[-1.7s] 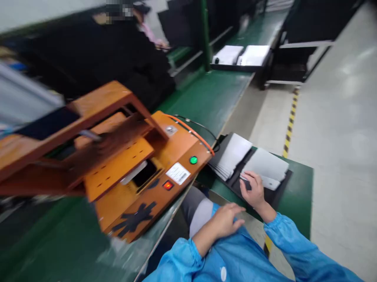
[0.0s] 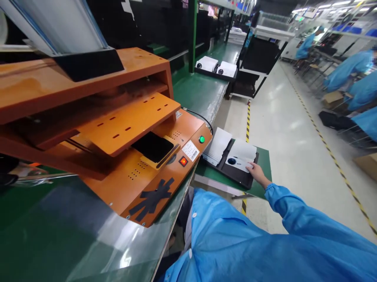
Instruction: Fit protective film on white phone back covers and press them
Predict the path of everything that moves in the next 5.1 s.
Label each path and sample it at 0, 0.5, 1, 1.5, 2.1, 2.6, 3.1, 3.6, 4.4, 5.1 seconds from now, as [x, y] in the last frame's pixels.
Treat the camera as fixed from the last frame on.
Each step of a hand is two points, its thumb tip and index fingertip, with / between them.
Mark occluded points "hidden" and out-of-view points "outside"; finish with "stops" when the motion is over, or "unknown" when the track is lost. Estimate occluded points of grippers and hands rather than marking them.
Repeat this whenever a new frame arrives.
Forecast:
clear plastic film sheet: hidden hidden [77, 280] [77, 280] [77, 280] outside outside outside outside outside
right hand: [245, 164]/[246, 162] [243, 165]/[247, 157] [197, 203]/[193, 204] [167, 242]/[160, 252] [164, 237]/[158, 244] outside outside outside outside outside

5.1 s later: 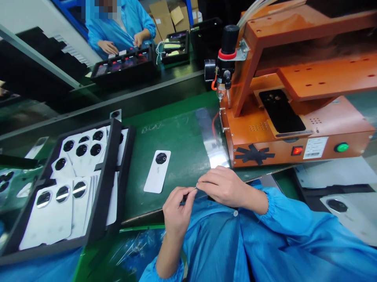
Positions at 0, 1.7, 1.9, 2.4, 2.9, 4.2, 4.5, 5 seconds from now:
white phone back cover: [157, 172] [157, 172] [157, 172] [191, 176] stops
small clear protective film strip: hidden [192, 163] [190, 161] [191, 157] [185, 162] [187, 161] stops
left hand: [194, 192]/[195, 192] [128, 257]/[131, 263] [148, 226]/[148, 219] [202, 200]/[199, 187] [204, 195]/[194, 182] [204, 195]/[194, 182] [203, 195]/[194, 182] [202, 199]/[194, 183]
right hand: [203, 189]/[199, 187] [192, 161]/[194, 166] [192, 159]/[194, 163] [193, 157]/[193, 160] [187, 161]/[189, 164] [191, 157]/[192, 161] [191, 157]/[192, 161] [199, 172]/[190, 162]

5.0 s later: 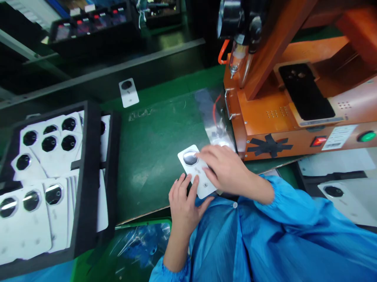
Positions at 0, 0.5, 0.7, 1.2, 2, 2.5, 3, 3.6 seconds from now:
white phone back cover: [197, 171] [308, 134] [315, 98] [313, 104] [324, 116] stops
clear plastic film sheet: hidden hidden hidden hidden hidden [224, 137] [219, 142] [212, 143]
left hand: [207, 195]/[198, 179] [199, 183]/[199, 171] [205, 178]/[204, 171] [203, 178]/[204, 172] [268, 148]/[238, 123] [235, 153]/[235, 138] [217, 161]/[217, 154] [177, 187]/[179, 178]
right hand: [205, 168]/[194, 157] [324, 162]/[314, 149] [330, 116]/[309, 106] [326, 109]/[303, 103] [376, 141]/outside outside [251, 194]/[248, 194] [226, 187]/[220, 185]

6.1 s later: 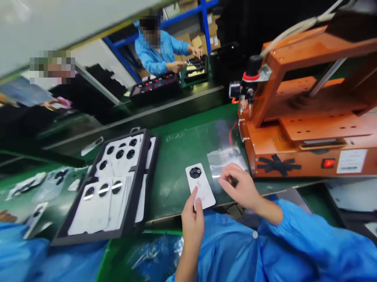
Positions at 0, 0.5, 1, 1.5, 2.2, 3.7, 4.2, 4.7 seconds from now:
white phone back cover: [200, 186] [204, 187] [203, 184] [204, 184] [204, 184] [249, 194] [326, 183] outside
small clear protective film strip: [217, 179] [199, 171] [195, 172] [196, 172] [197, 172] hidden hidden hidden
left hand: [196, 200]/[194, 189] [214, 208]/[205, 194] [219, 205]/[206, 192] stops
right hand: [221, 179]/[222, 183] [202, 163]/[203, 167] [198, 170]/[199, 174] [200, 169]/[201, 173] [201, 168]/[202, 166] [258, 208]/[254, 203] [356, 210]/[369, 201] outside

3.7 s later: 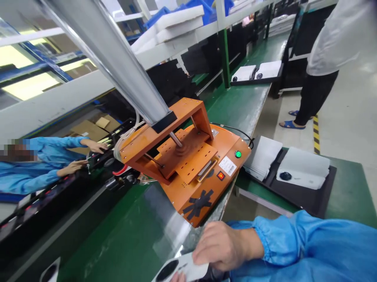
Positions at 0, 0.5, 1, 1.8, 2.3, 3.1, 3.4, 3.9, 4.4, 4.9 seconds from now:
white phone back cover: [205, 168] [205, 168] [205, 168] [203, 169] [202, 169] [222, 226] [221, 222] [214, 212] [255, 198] [294, 177]
white phone back cover: [183, 269] [212, 210] [228, 195] [246, 172] [215, 156] [199, 164] [199, 166] [202, 167] stops
right hand: [204, 266]/[196, 267] [234, 210]/[227, 206] [254, 193]/[249, 190] [263, 183]/[264, 184] [227, 162]/[217, 162] [204, 160]/[197, 163] [202, 177]/[196, 165] [250, 159]/[238, 154] [262, 200]/[260, 197] [303, 179]/[304, 178]

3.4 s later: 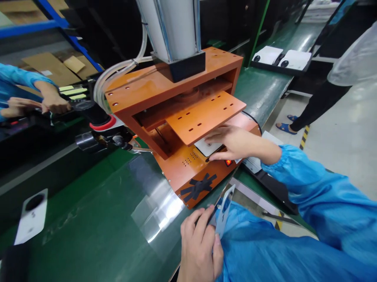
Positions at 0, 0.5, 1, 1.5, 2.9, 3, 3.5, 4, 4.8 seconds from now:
white phone back cover: [224, 211] [219, 200] [255, 191] [284, 178] [256, 195] [256, 195] hidden hidden hidden
white phone back cover: [32, 216] [32, 216] [32, 216] [32, 216] [32, 216] [32, 216] [32, 216] [21, 196] outside
clear plastic film sheet: [154, 213] [154, 213] [154, 213] [154, 213] [143, 208] [143, 208] [145, 212] stops
small clear protective film strip: hidden hidden hidden hidden hidden [148, 236] [153, 245] [160, 257] [112, 245]
left hand: [212, 234]/[218, 232] [205, 216]/[206, 221] [240, 231]/[239, 217] [228, 255]/[236, 252] [151, 236]/[147, 225] [159, 237]/[145, 223] [99, 196]/[110, 195] [53, 168]/[37, 167] [156, 279]/[134, 274]
right hand: [212, 160]/[205, 145] [261, 153]/[251, 144] [261, 195]/[257, 191] [293, 181]/[293, 180] [149, 234]/[153, 230] [155, 236]/[157, 233] [174, 247]/[169, 254] [175, 244]/[168, 254] [117, 238]/[119, 242]

